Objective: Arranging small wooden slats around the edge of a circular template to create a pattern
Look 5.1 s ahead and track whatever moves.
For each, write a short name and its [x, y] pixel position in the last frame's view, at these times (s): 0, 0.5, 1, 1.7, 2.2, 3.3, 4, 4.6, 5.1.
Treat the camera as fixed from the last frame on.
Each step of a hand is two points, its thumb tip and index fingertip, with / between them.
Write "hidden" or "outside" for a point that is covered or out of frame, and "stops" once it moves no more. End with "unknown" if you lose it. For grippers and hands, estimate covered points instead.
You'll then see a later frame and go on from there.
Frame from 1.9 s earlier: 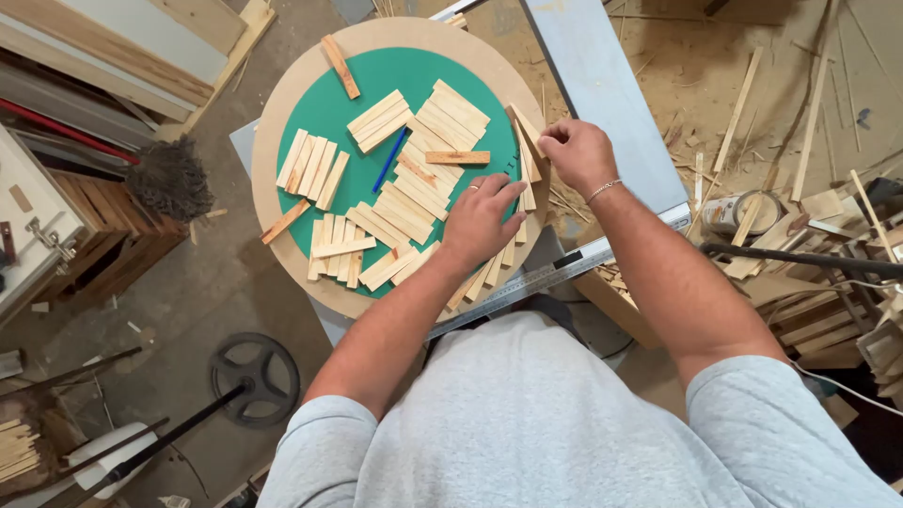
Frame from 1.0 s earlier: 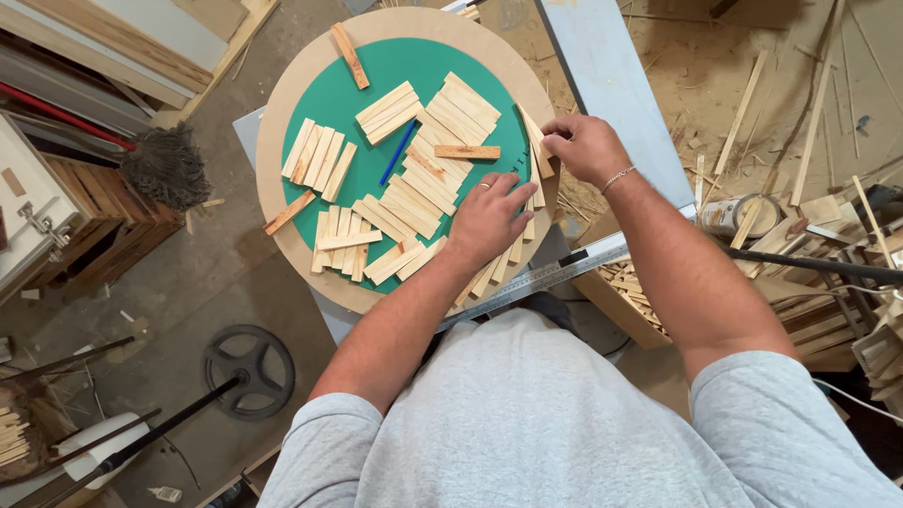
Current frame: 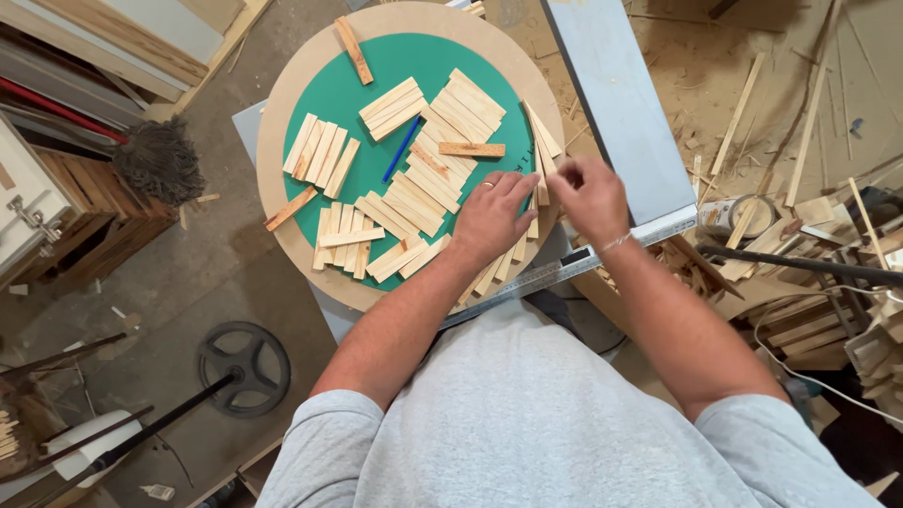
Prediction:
left hand: [533, 216]/[537, 178] [533, 214]/[540, 180] [533, 214]/[542, 181] [531, 215]/[540, 183] [533, 215]/[541, 183] [532, 215]/[540, 185] [531, 213]/[534, 171] [501, 249]/[510, 211] [501, 262]/[512, 222]
right hand: [544, 177]/[556, 178] [540, 203]/[549, 199] [548, 169]/[561, 161] [545, 180]/[546, 164] [545, 142]/[543, 131] [548, 146]/[542, 132] [552, 151]/[548, 130] [537, 240]/[539, 221] [527, 242]/[524, 224]

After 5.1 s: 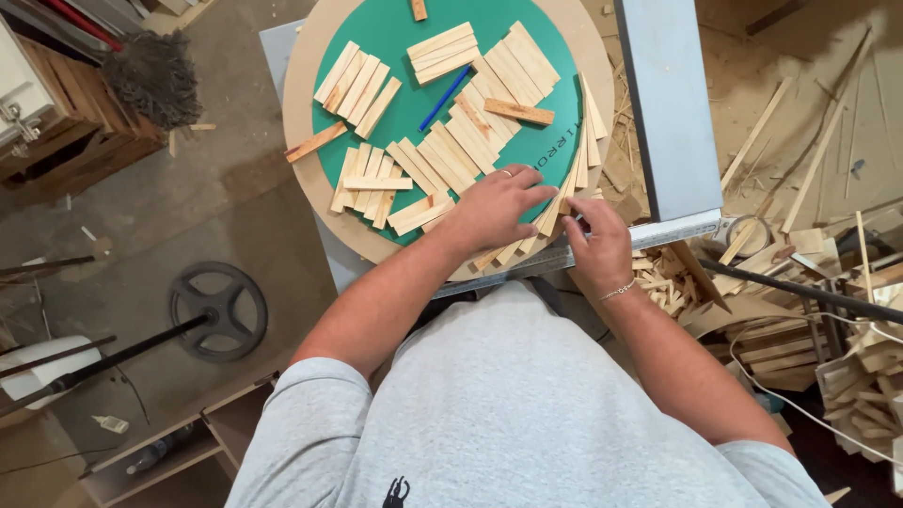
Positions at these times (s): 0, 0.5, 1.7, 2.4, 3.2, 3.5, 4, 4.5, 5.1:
left hand: [533, 233]/[552, 194] [533, 234]/[554, 197] [532, 234]/[555, 192] [534, 234]/[562, 192] [534, 234]/[564, 199] [533, 235]/[565, 197] [533, 235]/[564, 197] [540, 227]/[573, 183] [541, 222]/[571, 187]
right hand: [564, 216]/[565, 197] [565, 215]/[565, 200] [541, 238]/[547, 218] [566, 199]/[571, 194] [574, 200]/[575, 200] [584, 173]/[587, 175] [578, 186]/[582, 184] [596, 161]/[601, 162] [590, 160]/[590, 159]

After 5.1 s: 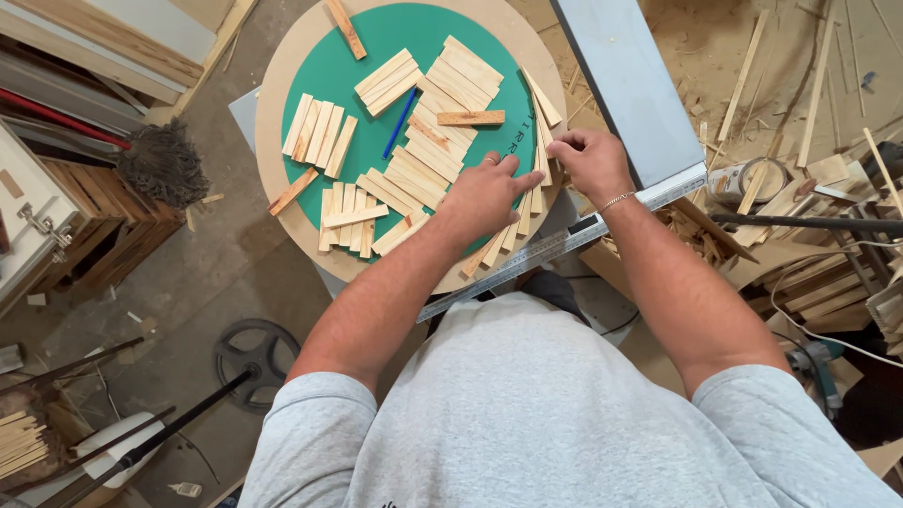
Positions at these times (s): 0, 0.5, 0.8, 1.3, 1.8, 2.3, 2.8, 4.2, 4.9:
left hand: [516, 219]/[537, 178] [515, 219]/[536, 178] [516, 219]/[537, 177] [516, 218]/[541, 174] [516, 218]/[540, 175] [513, 215]/[537, 161] [507, 226]/[525, 177] [473, 240]/[468, 232] [536, 182]/[541, 144]
right hand: [551, 148]/[552, 146] [558, 113]/[561, 109] [547, 111]/[543, 103] [554, 112]/[542, 101] [552, 113]/[541, 101] [554, 104]/[553, 85] [535, 239]/[538, 233] [558, 201]/[572, 167] [561, 138]/[558, 134]

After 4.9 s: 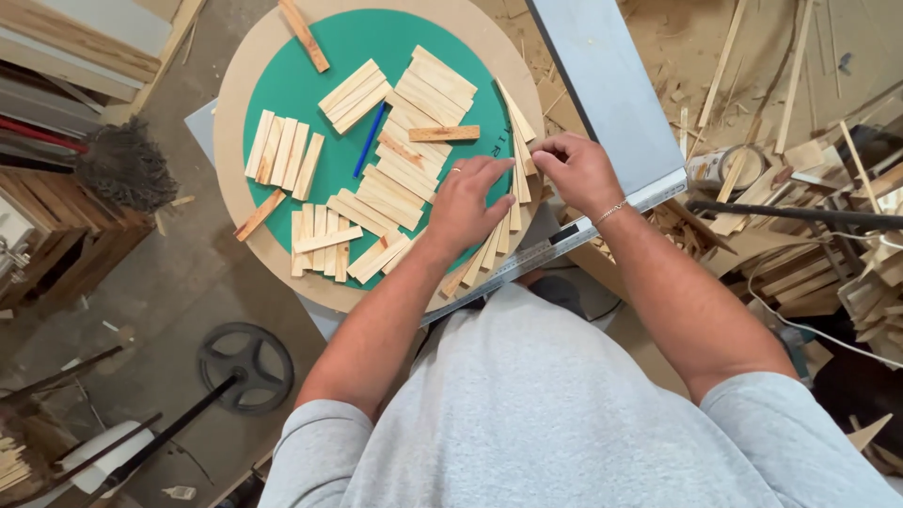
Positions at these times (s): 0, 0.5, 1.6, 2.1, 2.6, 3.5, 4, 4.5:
right hand: [535, 155]/[532, 150] [533, 124]/[535, 111] [530, 124]/[516, 115] [528, 123]/[518, 110] [531, 125]/[516, 113] [532, 120]/[517, 109] [529, 100]/[507, 102] [528, 104]/[508, 102]

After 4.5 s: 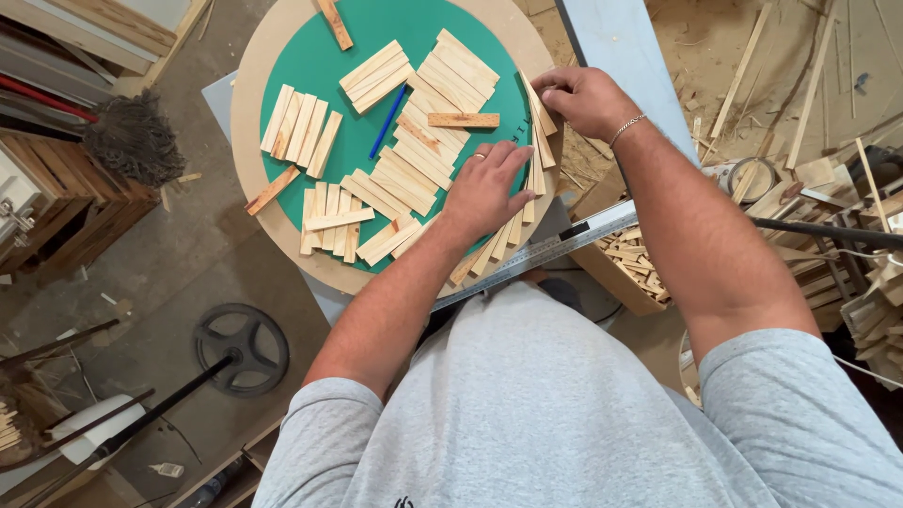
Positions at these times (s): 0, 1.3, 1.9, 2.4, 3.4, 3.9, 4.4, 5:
left hand: [533, 196]/[531, 149] [518, 176]/[525, 144] [506, 173]/[523, 149] [510, 184]/[520, 156] [523, 208]/[527, 158] stops
right hand: [551, 94]/[530, 92] [589, 97]/[574, 87] [573, 176]/[569, 171] [543, 223]/[544, 212] [542, 145]/[547, 129] [538, 146]/[528, 122] [541, 146]/[529, 125] [544, 150]/[548, 143]

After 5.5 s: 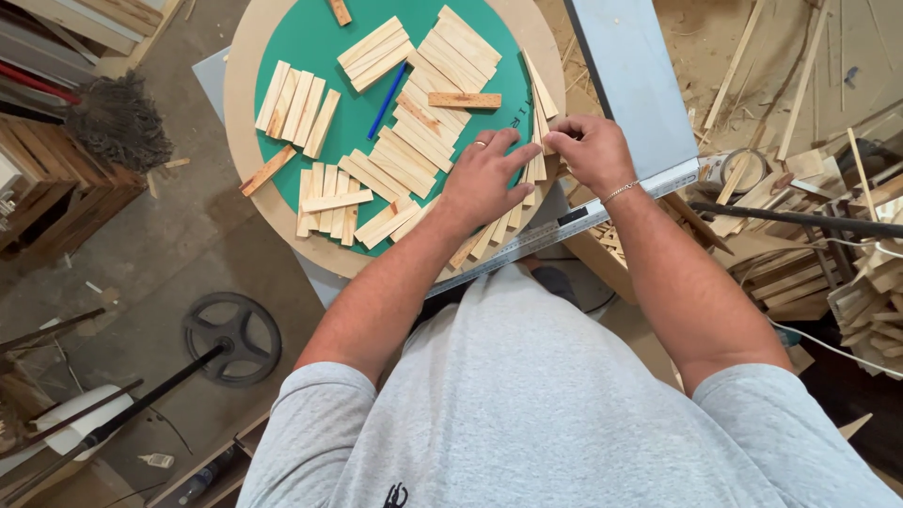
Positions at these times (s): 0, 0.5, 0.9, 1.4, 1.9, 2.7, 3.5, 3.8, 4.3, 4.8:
left hand: [528, 188]/[536, 151] [528, 189]/[541, 147] [527, 189]/[542, 146] [529, 188]/[541, 146] [530, 187]/[539, 135] [409, 175]/[413, 176] [460, 272]/[450, 250] stops
right hand: [548, 137]/[547, 134] [547, 135]/[547, 133] [551, 130]/[551, 133] [551, 99]/[541, 95] [550, 99]/[540, 95] [607, 124]/[602, 128] [528, 242]/[517, 220] [502, 249]/[494, 230] [493, 251]/[483, 235] [499, 245]/[489, 228]

